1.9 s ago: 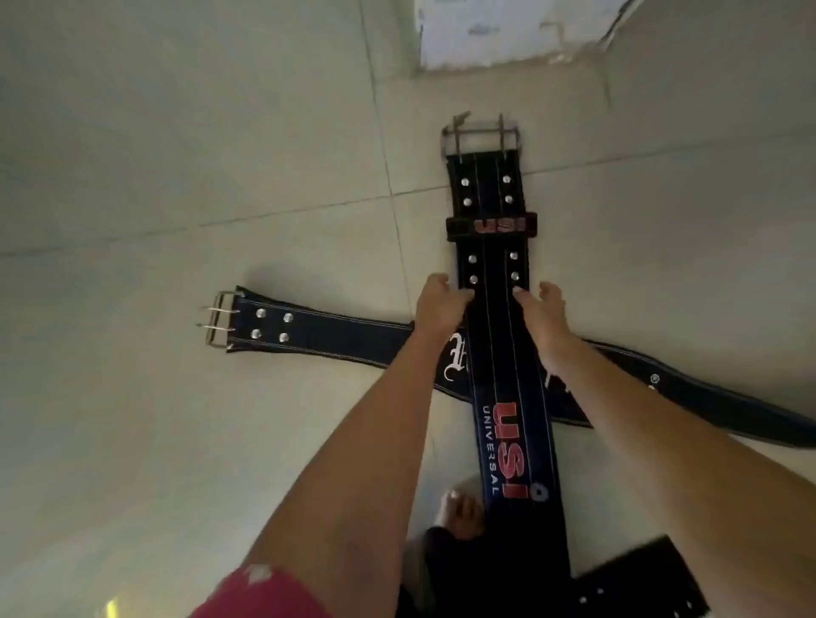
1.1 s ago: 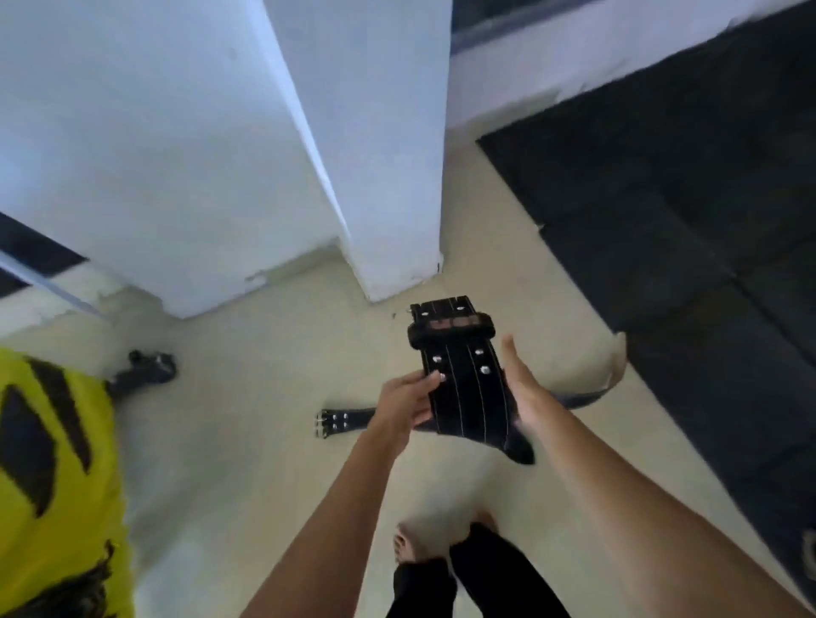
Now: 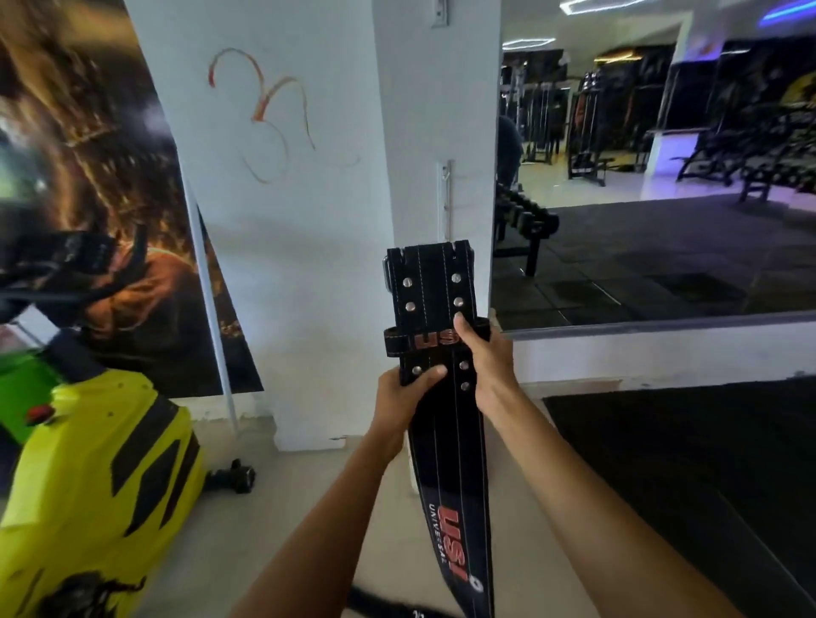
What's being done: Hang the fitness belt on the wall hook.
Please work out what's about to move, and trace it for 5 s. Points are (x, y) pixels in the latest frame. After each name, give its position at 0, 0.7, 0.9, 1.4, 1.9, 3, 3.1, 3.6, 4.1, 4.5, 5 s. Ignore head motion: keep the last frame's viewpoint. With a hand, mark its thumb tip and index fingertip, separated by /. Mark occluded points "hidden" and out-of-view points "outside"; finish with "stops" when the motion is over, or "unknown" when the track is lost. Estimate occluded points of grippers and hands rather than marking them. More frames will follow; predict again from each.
black USI weightlifting belt with red logo: (450, 503) (419, 437) (416, 430) (418, 450) (417, 451) (434, 437) (431, 442) (431, 462) (441, 460) (456, 472) (424, 455)
left hand: (441, 371)/(442, 369) (418, 275)/(409, 265) (408, 268)/(401, 261) (410, 273)/(402, 265) (422, 333)/(424, 341) (412, 271)/(415, 275) (422, 280)/(422, 283) (437, 396)/(442, 395) (400, 329)/(428, 351) (427, 338)/(436, 339) (413, 311)/(427, 305)
right hand: (450, 316)/(451, 322) (444, 433)/(444, 439) (438, 317)/(434, 326) (436, 294)/(426, 301) (446, 273)/(444, 275) (436, 356)/(439, 353) (441, 339)/(441, 338) (460, 319)/(456, 330) (444, 318)/(442, 328) (480, 330)/(457, 356) (451, 292)/(448, 302)

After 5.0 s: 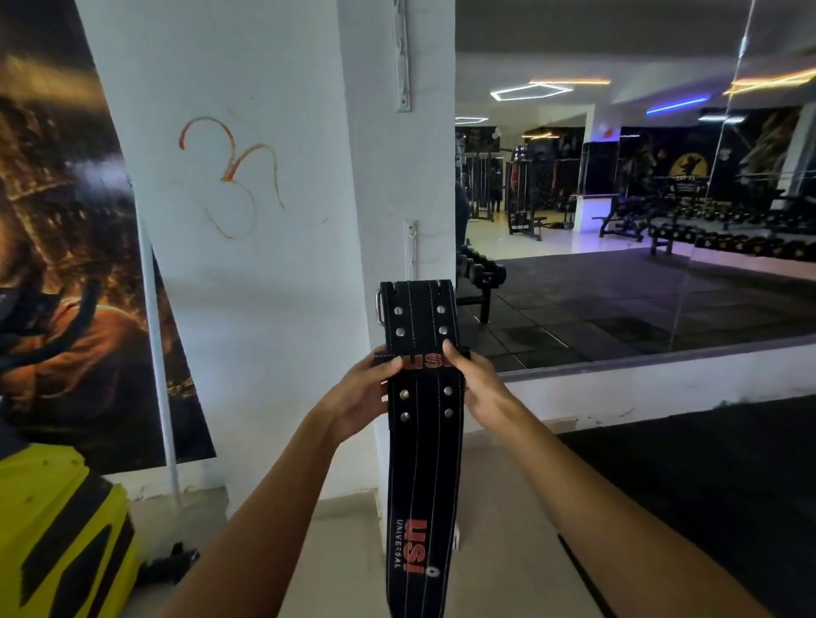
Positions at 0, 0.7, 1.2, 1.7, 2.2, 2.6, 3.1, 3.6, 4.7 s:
black USI weightlifting belt with red logo: (421, 503) (414, 487) (413, 456) (427, 408) (426, 367) (425, 300) (392, 192) (410, 153) (407, 155)
left hand: (405, 360)/(415, 353) (389, 316)/(411, 324) (380, 292)/(399, 302) (397, 264)/(404, 294) (367, 233)/(395, 269) (386, 130)/(394, 156) (348, 19)/(351, 38) (377, 23)/(377, 38) (398, 54)/(390, 65)
right hand: (437, 341)/(432, 350) (431, 306)/(417, 322) (443, 279)/(418, 295) (457, 251)/(431, 270) (424, 262)/(421, 254) (467, 137)/(449, 175) (415, 18)/(408, 48) (431, 24)/(428, 46) (415, 51)/(419, 63)

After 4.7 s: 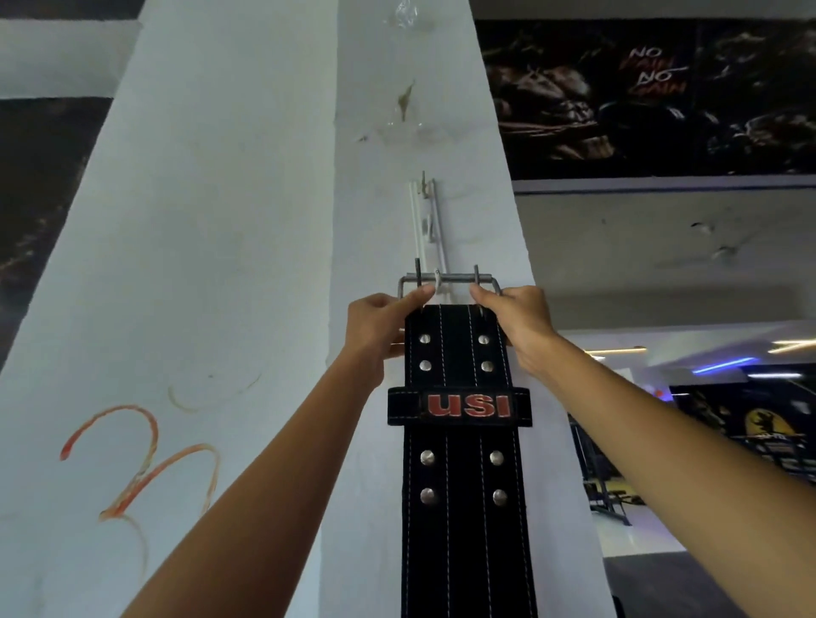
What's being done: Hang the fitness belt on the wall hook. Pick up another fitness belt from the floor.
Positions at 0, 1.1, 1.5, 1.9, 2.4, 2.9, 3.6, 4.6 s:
black USI weightlifting belt with red logo: (464, 478) outside outside outside outside hidden hidden hidden
left hand: (433, 287)/(419, 307) (422, 405)/(425, 389) outside outside outside unknown
right hand: (466, 285)/(477, 303) (501, 454)/(502, 423) outside outside outside unknown

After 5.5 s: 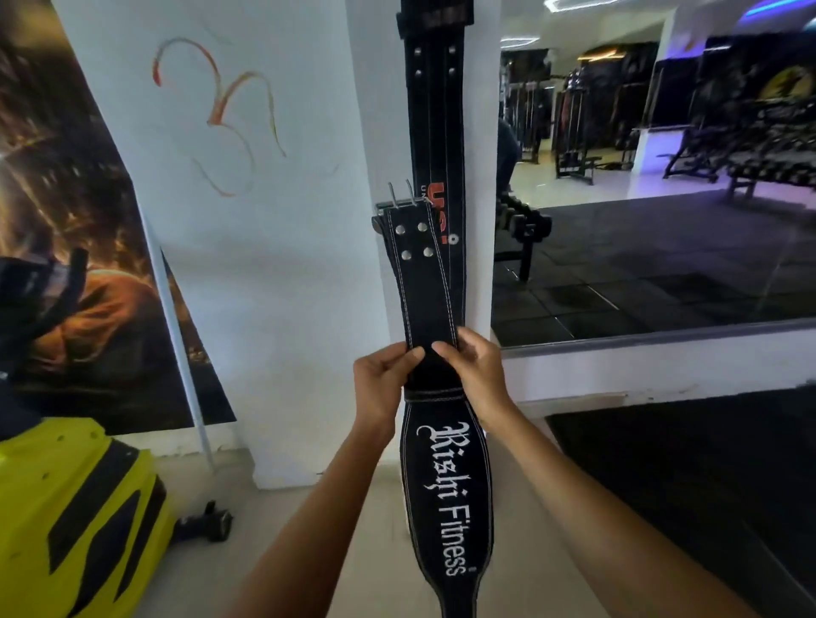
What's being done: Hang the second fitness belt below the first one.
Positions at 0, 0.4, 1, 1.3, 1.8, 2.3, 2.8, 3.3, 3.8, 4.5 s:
black Rishi Fitness weightlifting belt: (447, 484) (435, 479) (452, 472) (455, 479) (453, 443) (460, 416) (455, 432) (445, 460) (436, 472) (472, 497)
left hand: (423, 356)/(429, 357) (427, 329)/(435, 326) (439, 383)/(445, 392) (448, 401)/(451, 402) (444, 340)/(443, 335) (436, 400)/(445, 412) (432, 335)/(437, 341) (440, 318)/(441, 327) (439, 368)/(449, 358) (446, 309)/(457, 300)
right hand: (430, 340)/(433, 334) (448, 346)/(447, 340) (450, 321)/(449, 325) (457, 316)/(465, 340) (473, 393)/(474, 384) (471, 325)/(473, 323) (471, 345)/(469, 339) (462, 434)/(467, 416) (455, 280)/(453, 301) (470, 259)/(450, 274)

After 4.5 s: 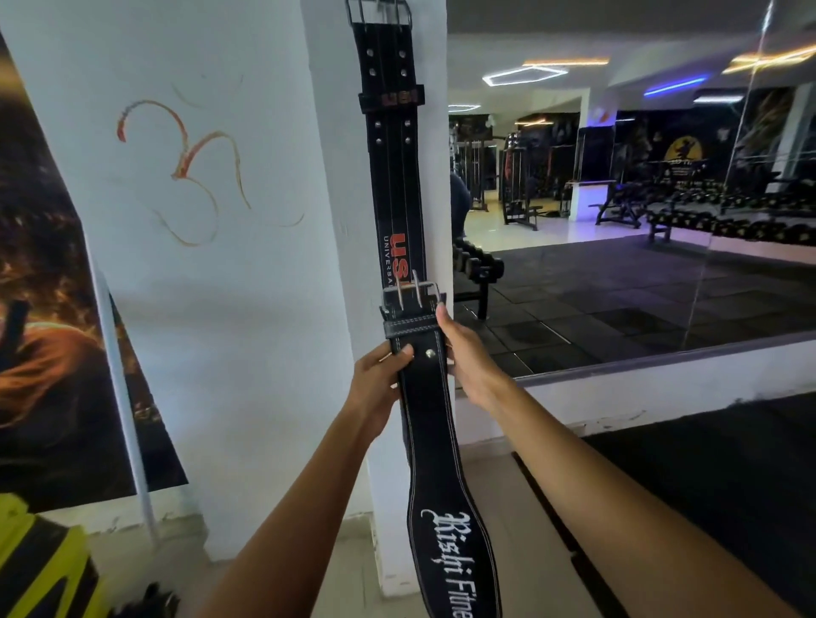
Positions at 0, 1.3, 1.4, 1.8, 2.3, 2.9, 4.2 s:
black Rishi Fitness weightlifting belt: (446, 529) (430, 466) (434, 467) (424, 462) (410, 464) (418, 411) (390, 78)
left hand: (413, 350)/(422, 341) (406, 316)/(413, 341) (411, 326)/(417, 341) (393, 315)/(409, 344) (376, 325)/(393, 357) (374, 261)/(371, 258) outside
right hand: (433, 304)/(415, 318) (424, 323)/(412, 330) (428, 325)/(415, 331) (428, 298)/(415, 331) (405, 334)/(436, 316) (422, 245)/(407, 268) outside

